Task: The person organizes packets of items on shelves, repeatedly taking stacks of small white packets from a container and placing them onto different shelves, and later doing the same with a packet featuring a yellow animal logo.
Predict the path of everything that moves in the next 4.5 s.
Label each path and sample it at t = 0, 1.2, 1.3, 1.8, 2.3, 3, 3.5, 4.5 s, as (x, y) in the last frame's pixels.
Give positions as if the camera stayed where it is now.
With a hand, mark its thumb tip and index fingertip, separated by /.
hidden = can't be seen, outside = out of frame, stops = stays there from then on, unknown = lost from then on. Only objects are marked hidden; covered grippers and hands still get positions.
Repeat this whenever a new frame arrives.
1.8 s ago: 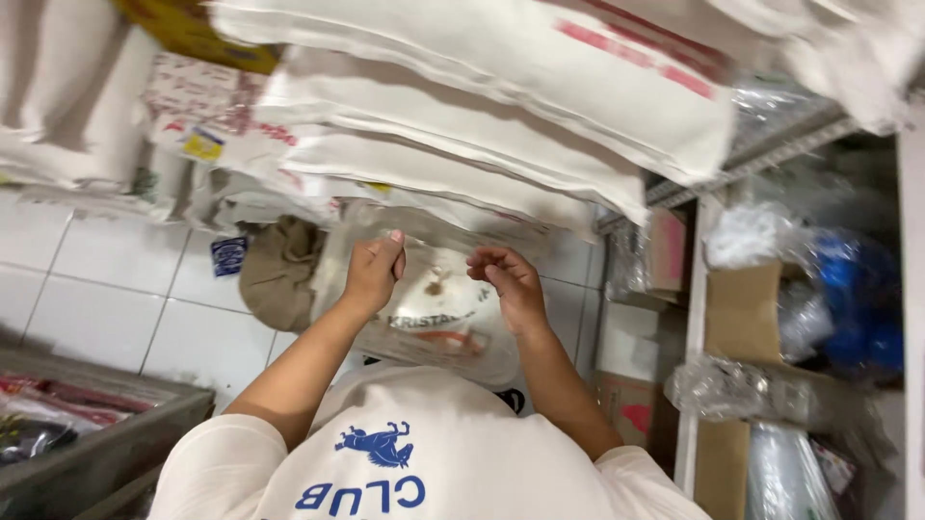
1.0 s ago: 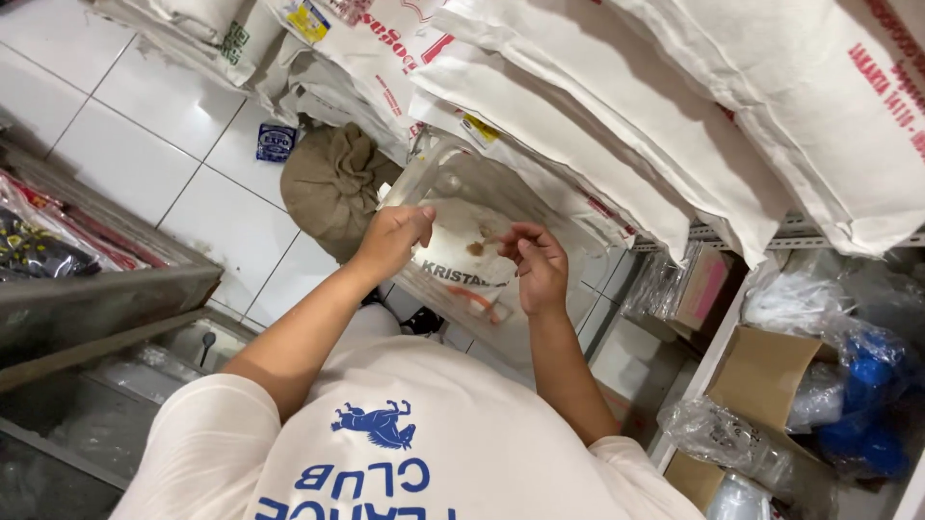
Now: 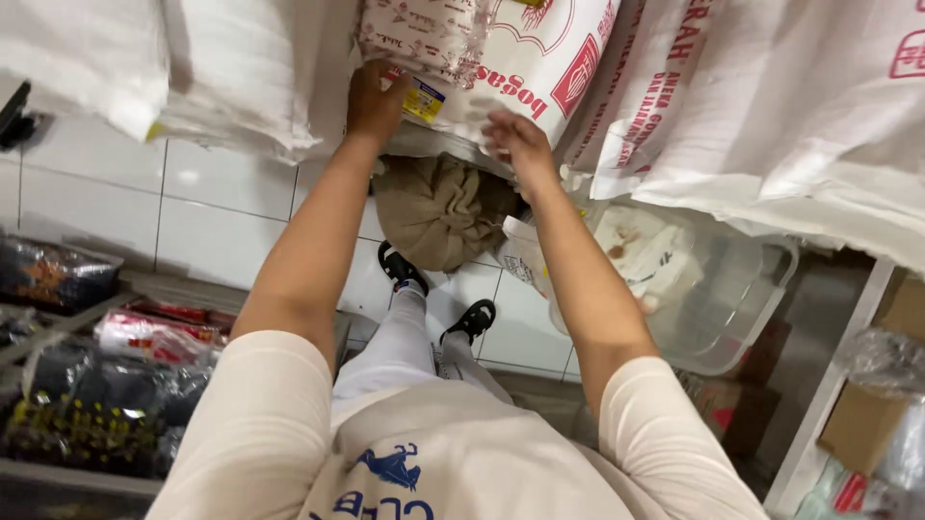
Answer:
white packet with red print: (422, 32) (466, 272) (492, 293) (661, 296) (814, 325) (868, 350) outside outside
left hand: (407, 77)/(394, 69) (403, 250)/(459, 257) (440, 259)/(516, 264) (568, 243)/(612, 240) (828, 328)/(842, 308) (845, 412)/(917, 356) (879, 479)/outside outside
right hand: (500, 133)/(494, 120) (517, 263)/(513, 239) (534, 275)/(533, 252) (559, 388)/(603, 328) (855, 390)/(854, 304) (892, 414)/(872, 330) outside outside

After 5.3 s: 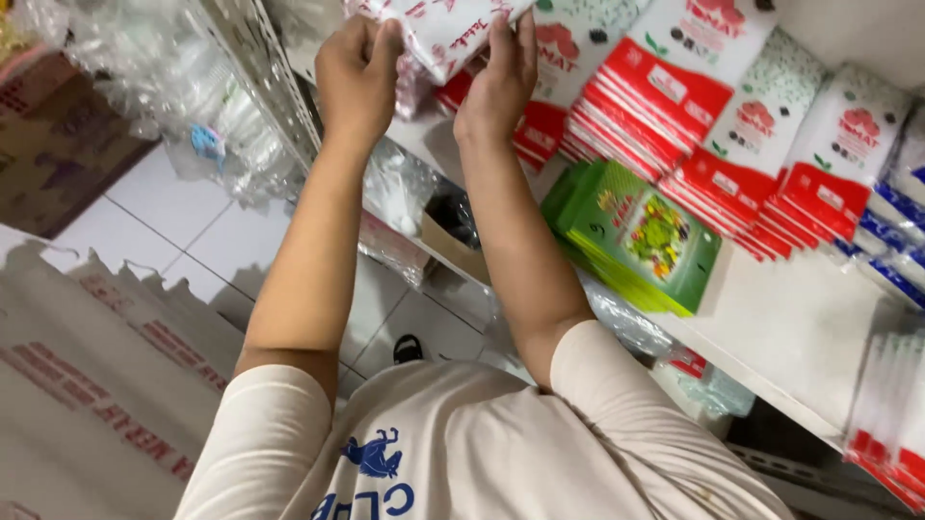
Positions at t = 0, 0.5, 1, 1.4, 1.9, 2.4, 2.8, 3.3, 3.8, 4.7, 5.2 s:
white packet with red print: (448, 22) outside outside hidden hidden hidden hidden hidden hidden hidden hidden
left hand: (395, 23)/(380, 57) (361, 54)/(357, 93) (322, 292)/(338, 318) (321, 496)/(342, 511) outside outside outside outside outside outside outside
right hand: (502, 24)/outside (458, 57)/(494, 16) (419, 280)/(418, 235) (413, 429)/(400, 406) outside outside outside outside outside outside outside

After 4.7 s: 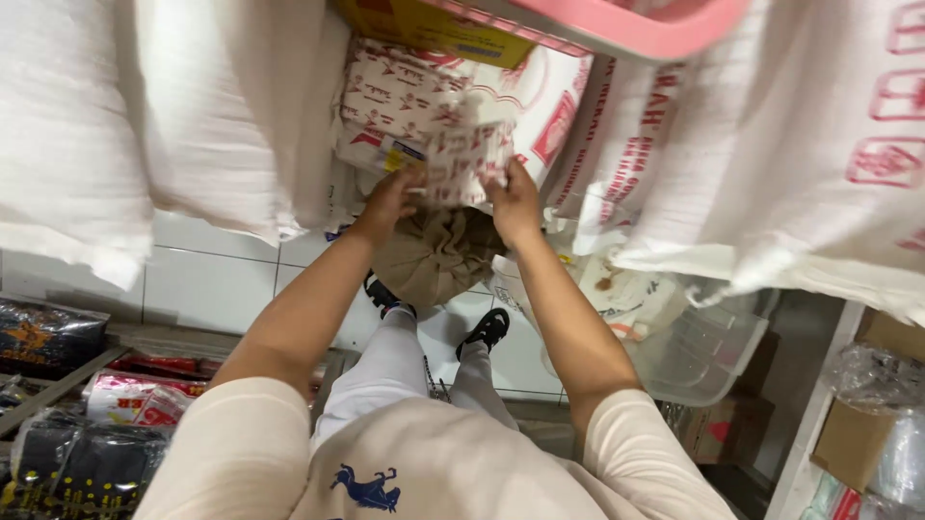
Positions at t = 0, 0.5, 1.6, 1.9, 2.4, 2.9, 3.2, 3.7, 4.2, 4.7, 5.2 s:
white packet with red print: (465, 163) (539, 294) (680, 308) (737, 311) (819, 388) (924, 428) (915, 460) outside outside outside outside
left hand: (410, 173)/(420, 174) (509, 259)/(595, 261) (691, 305)/(692, 259) (768, 487)/(824, 422) (869, 408)/outside (921, 505)/outside (901, 505)/outside outside/(915, 433) outside outside outside
right hand: (485, 179)/(488, 163) (593, 280)/(609, 245) (725, 364)/(743, 276) (818, 339)/(761, 263) (875, 422)/(856, 354) outside outside outside outside outside outside

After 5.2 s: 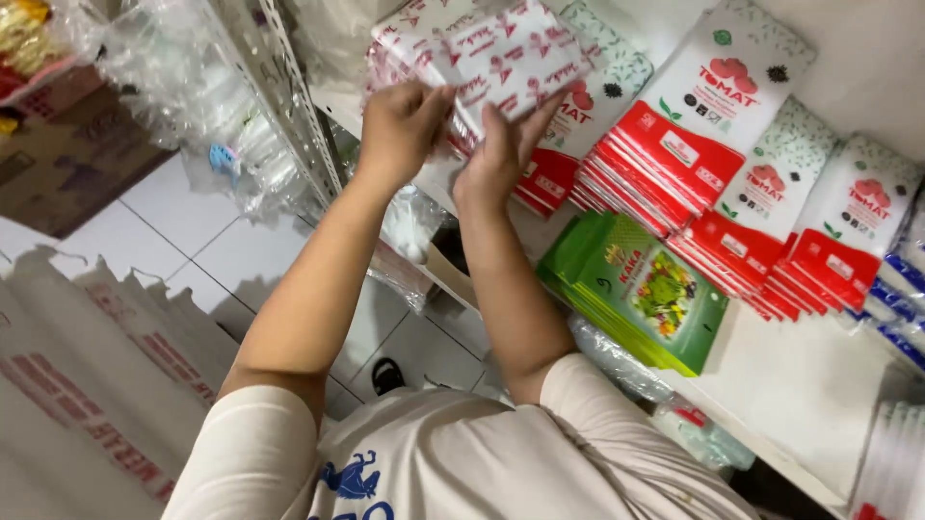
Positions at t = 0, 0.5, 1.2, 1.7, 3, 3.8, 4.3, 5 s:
white packet with red print: (503, 65) (466, 25) (437, 152) (437, 152) hidden hidden hidden hidden
left hand: (448, 88)/(445, 121) (405, 49)/(410, 95) (384, 377)/(396, 404) outside outside outside outside outside
right hand: (489, 107)/(562, 83) (462, 70)/(527, 38) (476, 369)/(471, 361) (431, 482)/(429, 490) outside outside outside outside

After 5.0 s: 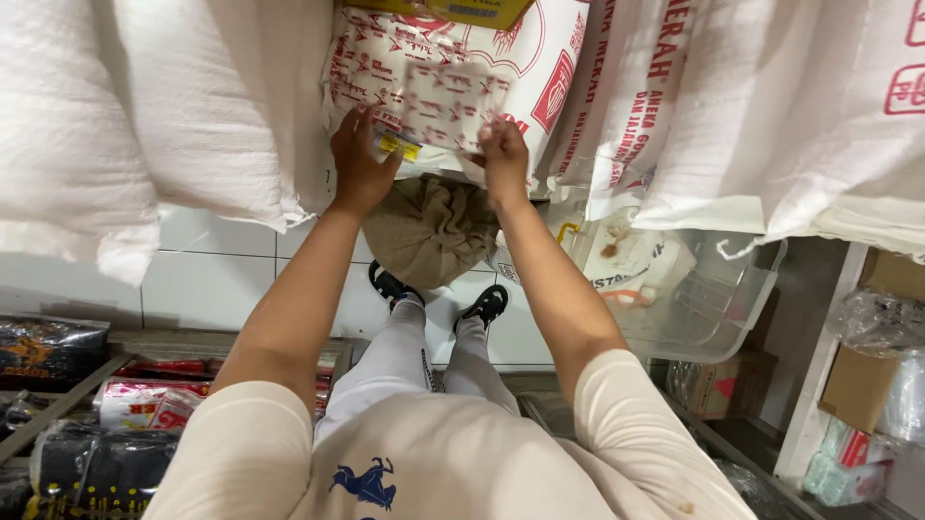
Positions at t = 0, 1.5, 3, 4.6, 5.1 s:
white packet with red print: (441, 105) (882, 482) outside outside hidden
left hand: (398, 153)/(371, 110) (749, 378)/(803, 364) outside unknown
right hand: (485, 132)/(487, 132) (799, 413)/(852, 351) outside outside outside

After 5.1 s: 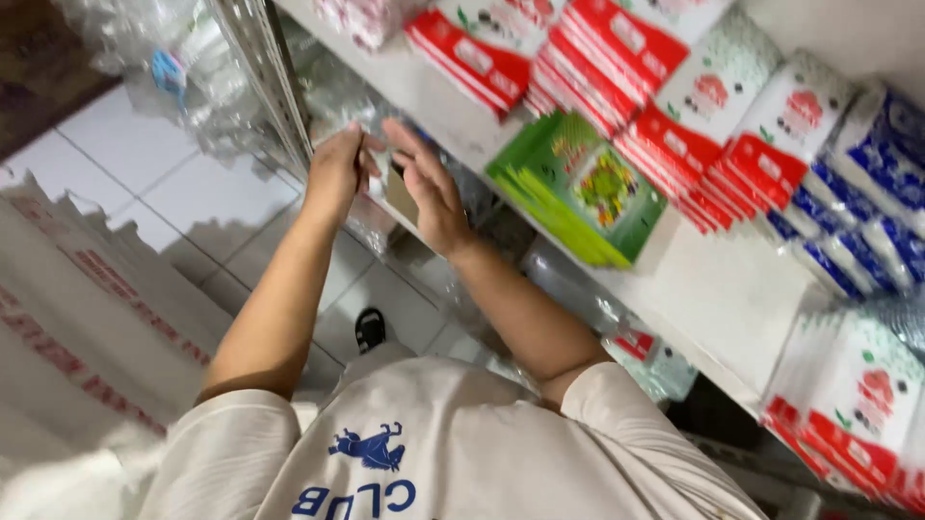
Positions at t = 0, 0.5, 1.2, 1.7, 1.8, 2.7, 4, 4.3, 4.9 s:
left hand: (349, 123)/(378, 150) (312, 369)/(340, 372) outside outside outside outside outside outside outside
right hand: (415, 166)/(400, 123) (456, 343)/(424, 334) (298, 504)/(281, 506) outside outside outside outside outside outside

